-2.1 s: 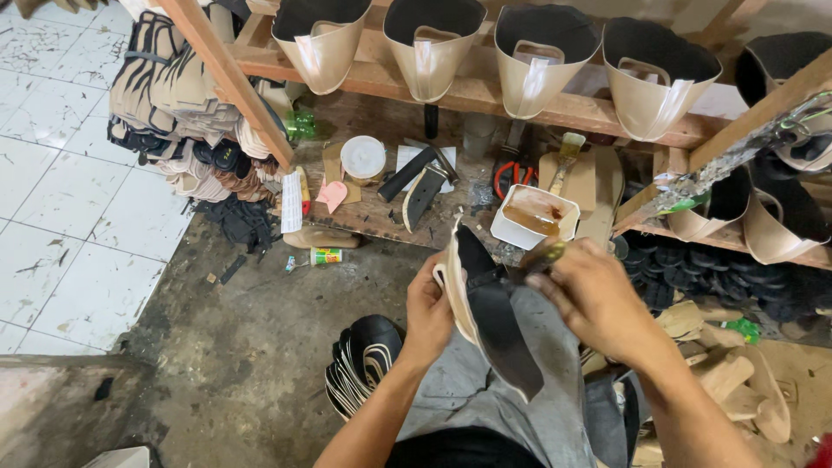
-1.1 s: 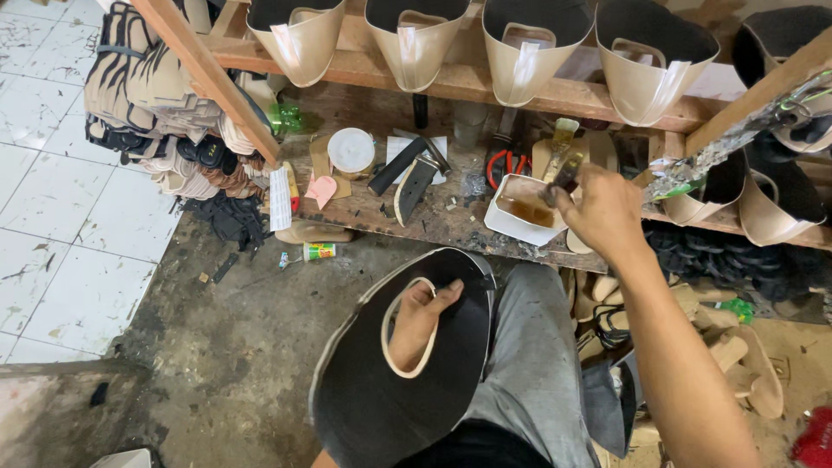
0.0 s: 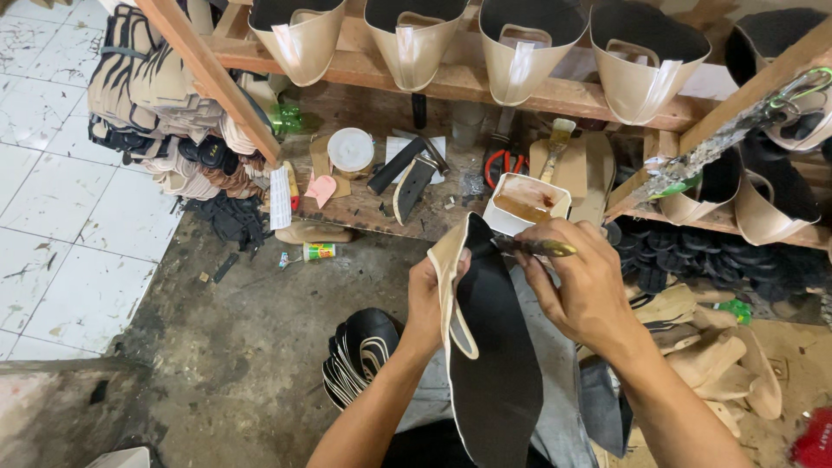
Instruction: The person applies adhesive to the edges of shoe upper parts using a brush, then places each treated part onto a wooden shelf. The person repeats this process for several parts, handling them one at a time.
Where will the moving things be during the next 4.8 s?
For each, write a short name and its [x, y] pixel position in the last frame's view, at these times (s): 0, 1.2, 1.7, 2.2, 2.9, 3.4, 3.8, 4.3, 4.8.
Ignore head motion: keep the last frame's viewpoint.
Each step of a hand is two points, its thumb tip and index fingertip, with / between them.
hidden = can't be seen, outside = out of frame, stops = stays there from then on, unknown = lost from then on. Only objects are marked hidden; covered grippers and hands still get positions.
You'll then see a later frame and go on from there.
beige shoe upper with black lining: [486, 341] [493, 340] [493, 341] [477, 340] [488, 344] [472, 336] [474, 324] [475, 319] [468, 320]
glue-crusted brush with yellow handle tip: [533, 246] [540, 235] [533, 238] [546, 240] [529, 229] [552, 258] [602, 265] [571, 260] [566, 259]
left hand: [467, 261]/[472, 246] [472, 266]/[475, 243] [470, 265]/[471, 248] [441, 238]/[441, 234] [470, 266]/[467, 248] [431, 234]/[433, 233] [399, 224]/[393, 209] [489, 277]/[493, 275] [480, 278]/[488, 271]
right hand: [526, 259]/[523, 245] [525, 251]/[527, 234] [522, 255]/[526, 239] [527, 273]/[529, 257] [523, 246]/[526, 234] [535, 281]/[532, 267] [570, 276]/[569, 252] [528, 292]/[563, 237] [538, 258]/[543, 239]

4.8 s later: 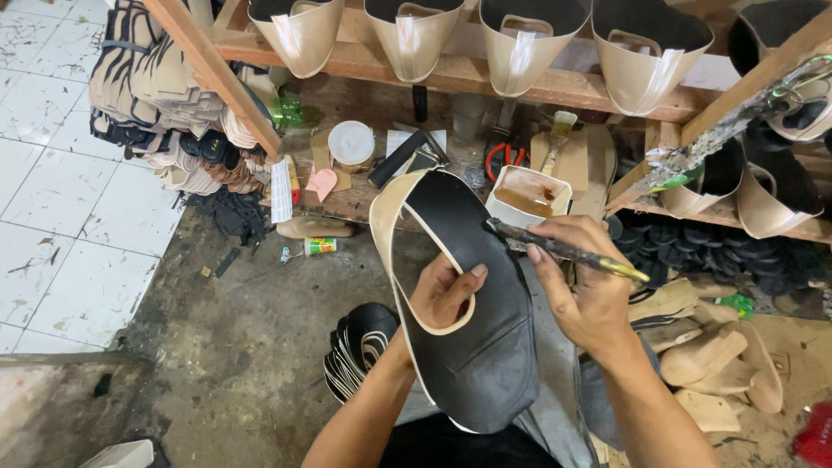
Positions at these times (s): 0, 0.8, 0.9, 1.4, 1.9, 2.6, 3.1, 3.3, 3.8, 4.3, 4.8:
beige shoe upper with black lining: [468, 312] [434, 297] [430, 289] [415, 280] [394, 281] [428, 273] [410, 285] [425, 295] [403, 293] [405, 304] [410, 301]
glue-crusted brush with yellow handle tip: [566, 250] [576, 272] [570, 281] [585, 211] [550, 161] [558, 215] [583, 236] [568, 229] [562, 243] [562, 250] [565, 226]
left hand: [480, 270]/[488, 264] [445, 249]/[450, 246] [437, 246]/[441, 243] [428, 254]/[424, 233] [430, 282]/[433, 288] [462, 279]/[468, 293] [449, 275]/[449, 290] [465, 286]/[449, 312] [447, 273]/[441, 298] [437, 268]/[438, 292] [443, 275]/[445, 297]
right hand: [538, 249]/[543, 230] [541, 279]/[540, 261] [541, 288]/[539, 268] [557, 226]/[556, 215] [534, 195]/[553, 186] [536, 241]/[531, 226] [559, 255]/[555, 242] [550, 248]/[547, 233] [541, 258]/[540, 245] [539, 265]/[536, 250] [537, 244]/[536, 233]

